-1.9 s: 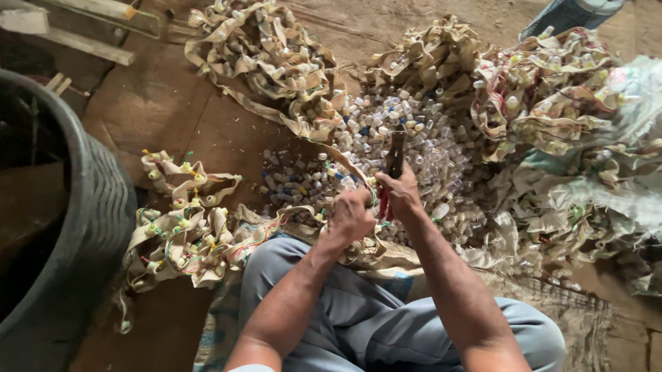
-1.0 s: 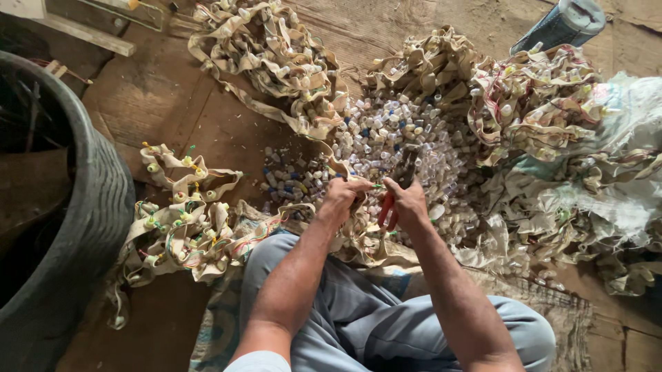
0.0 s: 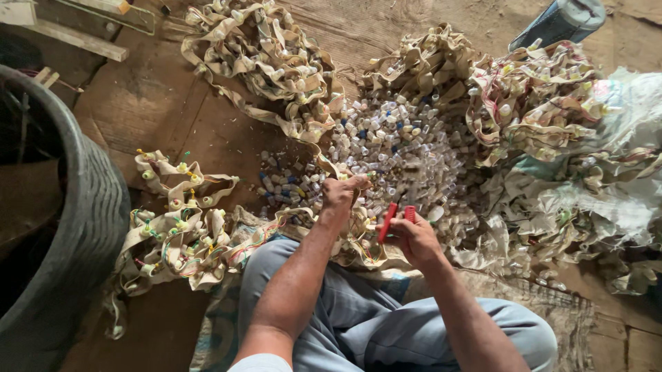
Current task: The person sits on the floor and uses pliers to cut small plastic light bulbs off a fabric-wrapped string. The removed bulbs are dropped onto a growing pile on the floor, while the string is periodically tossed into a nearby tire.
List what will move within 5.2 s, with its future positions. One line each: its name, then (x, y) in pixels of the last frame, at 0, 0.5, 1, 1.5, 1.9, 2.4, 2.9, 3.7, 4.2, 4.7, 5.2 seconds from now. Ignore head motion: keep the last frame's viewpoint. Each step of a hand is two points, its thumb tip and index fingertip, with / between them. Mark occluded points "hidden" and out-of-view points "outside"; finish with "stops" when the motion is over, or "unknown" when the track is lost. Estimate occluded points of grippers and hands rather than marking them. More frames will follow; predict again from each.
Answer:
red-handled pliers: (400, 212) (378, 216) (382, 220) (380, 220) (380, 219) (374, 215) (372, 215) (386, 210) (396, 193) (370, 187) (376, 192)
fabric-wrapped light string: (335, 172) (330, 171) (338, 171) (339, 169) (337, 169) (335, 168) (337, 169) (335, 171) (351, 193) (341, 199) (332, 168)
left hand: (361, 177)/(365, 179) (355, 178)/(354, 180) (348, 185)/(349, 191) (340, 192)/(351, 186) (340, 186)/(342, 185) (347, 180)/(349, 180) (334, 186)/(344, 183) (349, 187)/(354, 186) (368, 234)/(369, 230) (342, 214)/(339, 217) (259, 66)/(263, 68)
right hand: (395, 219)/(391, 216) (383, 249)/(374, 237) (389, 251)/(382, 242) (390, 250)/(387, 246) (377, 238)/(389, 228) (375, 234)/(378, 243) (380, 239)/(382, 235) (378, 217)/(382, 227) (389, 199)/(379, 201) (359, 215)/(365, 196) (365, 213)/(371, 185)

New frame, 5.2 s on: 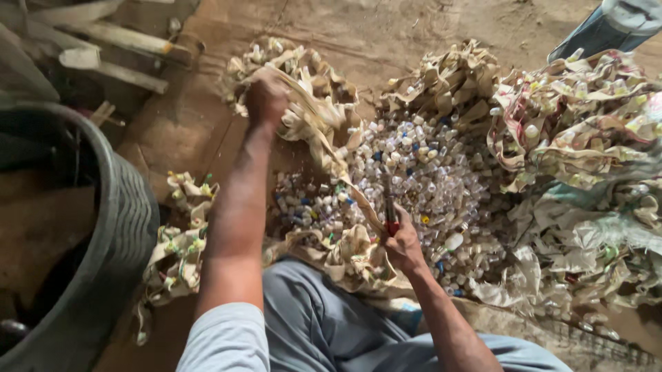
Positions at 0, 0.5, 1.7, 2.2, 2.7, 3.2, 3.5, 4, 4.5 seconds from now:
red-handled pliers: (391, 210) (597, 250) (606, 283) (602, 274) (532, 274) (473, 232) (498, 224) (459, 213) (411, 209)
fabric-wrapped light string: (346, 184) (393, 168) (486, 189) (426, 213) (437, 204) (422, 150) (381, 229) (423, 115) (373, 198)
left hand: (279, 87)/(283, 88) (175, 51)/(173, 57) (249, 94)/(249, 47) (295, 85)/(288, 78) (358, 56)/(357, 62) outside (331, 233)/(334, 226) outside (357, 199)/(365, 209)
right hand: (379, 231)/(386, 202) (572, 242)/(617, 244) (618, 277)/(615, 276) (604, 259)/(610, 255) (515, 259)/(524, 243) (461, 232)/(460, 220) (476, 229)/(478, 224) (440, 231)/(444, 212) (389, 238)/(405, 214)

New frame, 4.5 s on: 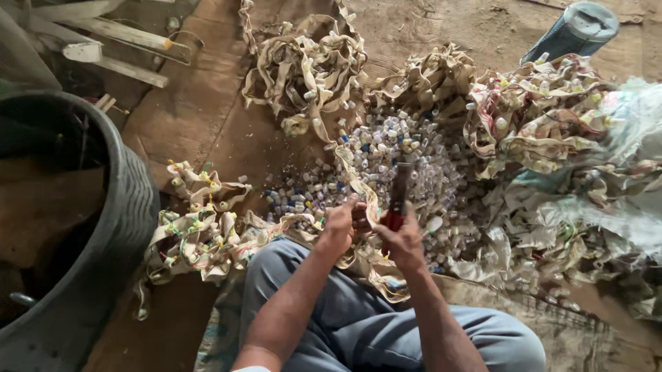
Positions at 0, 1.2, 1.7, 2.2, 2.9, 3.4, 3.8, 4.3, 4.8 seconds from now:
red-handled pliers: (397, 202) (385, 291) stops
fabric-wrapped light string: (364, 194) (380, 208) (374, 205) (371, 203) (372, 202) (387, 216) (376, 208) (377, 207) (389, 212)
small plastic bulb: hidden (388, 221) (386, 216) (385, 216) (422, 197) hidden hidden hidden hidden
small plastic bulb: hidden hidden hidden hidden hidden (396, 211) (382, 214) (382, 210) hidden
left hand: (350, 196)/(358, 205) (377, 221)/(385, 208) (379, 207)/(384, 207) (376, 204)/(377, 195) (380, 205)/(381, 201) (385, 213)/(391, 219) (377, 208)/(379, 203) (377, 205)/(377, 199) (392, 242)/(401, 241)
right hand: (377, 228)/(392, 207) (393, 232)/(395, 228) (388, 220)/(386, 215) (387, 217)/(385, 212) (418, 210)/(418, 196) (397, 209)/(392, 210) (388, 219)/(382, 215) (386, 217)/(386, 208) (401, 207)/(400, 201)

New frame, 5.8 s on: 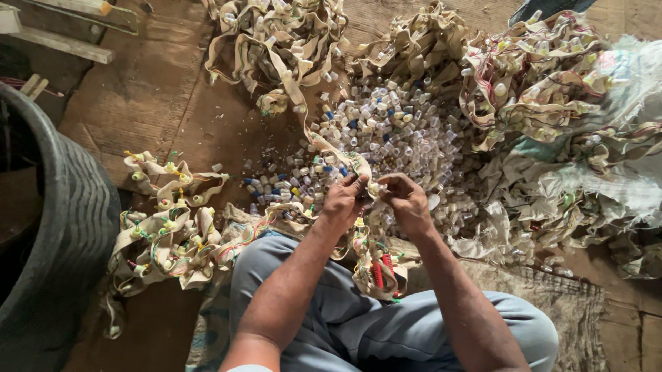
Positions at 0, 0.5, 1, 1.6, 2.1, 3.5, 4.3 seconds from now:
fabric-wrapped light string: (366, 180) (383, 183) (362, 176) (372, 180) (372, 185) (446, 245) (472, 205)
small plastic bulb: hidden hidden (373, 176) (380, 184) (398, 176) hidden hidden
left hand: (363, 177)/(366, 177) (378, 193)/(386, 194) (364, 177)/(371, 180) (372, 181)/(378, 187) (372, 182)/(375, 195) (50, 321)/(41, 304) (176, 329)/(158, 335)
right hand: (382, 189)/(381, 181) (393, 178)/(389, 180) (378, 190)/(377, 178) (384, 185)/(382, 183) (400, 183)/(394, 176) (516, 162)/(514, 156) (510, 158)/(511, 154)

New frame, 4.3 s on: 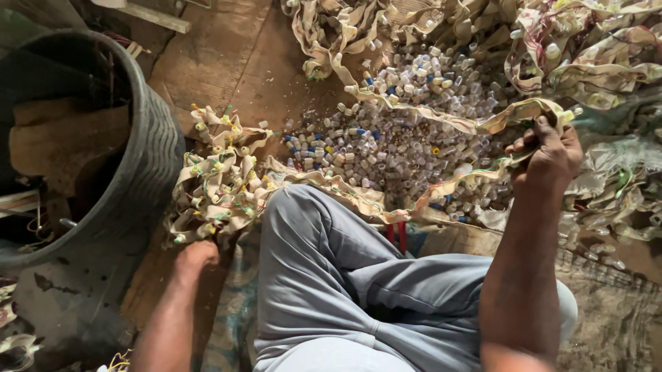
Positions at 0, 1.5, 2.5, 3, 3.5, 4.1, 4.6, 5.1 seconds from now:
fabric-wrapped light string: (496, 165) (403, 153) (402, 145) (404, 146) (434, 150) (413, 148) stops
small plastic bulb: hidden (411, 143) (412, 155) (431, 150) hidden hidden hidden hidden
left hand: (224, 248)/(211, 251) (401, 130)/(411, 134) (405, 145)/(412, 153) (404, 143)/(409, 154) (423, 178)/(425, 177) (410, 152)/(416, 147) stops
right hand: (546, 117)/(547, 113) (398, 206)/(401, 199) (414, 158)/(421, 151) (435, 149)/(437, 143) (436, 146)/(433, 141) (420, 155)/(421, 155) (422, 150)/(423, 149) (426, 153)/(424, 151)

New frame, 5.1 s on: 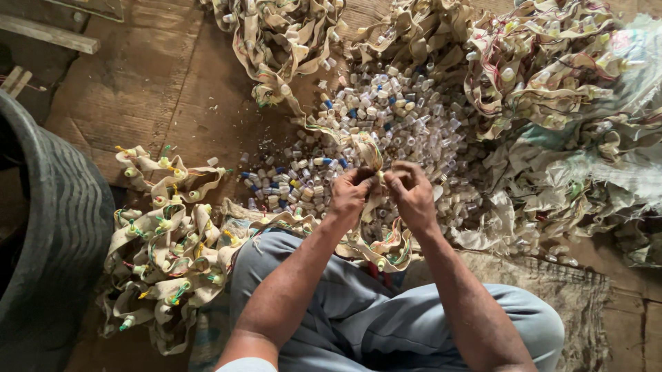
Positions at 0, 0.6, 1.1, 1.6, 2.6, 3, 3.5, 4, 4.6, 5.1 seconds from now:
fabric-wrapped light string: (376, 172) (389, 174) (362, 165) (372, 171) (373, 177) (378, 186) (370, 175) (370, 176) (395, 163) (372, 173)
small plastic bulb: hidden hidden hidden hidden hidden hidden (380, 178) (394, 171) hidden hidden
left hand: (376, 177)/(380, 173) (384, 195)/(389, 195) (363, 166)/(369, 167) (374, 173)/(378, 172) (372, 183)/(379, 180) (384, 204)/(385, 208) (366, 168)/(370, 179) (367, 169)/(371, 180) (383, 186)/(384, 192) (379, 176)/(366, 194)
right hand: (392, 180)/(389, 176) (397, 171)/(396, 159) (363, 212)/(357, 198) (383, 179)/(381, 178) (399, 171)/(403, 160) (386, 173)/(383, 173) (386, 184)/(385, 171) (398, 175)/(395, 167) (392, 171)/(398, 156) (390, 172)/(388, 177)

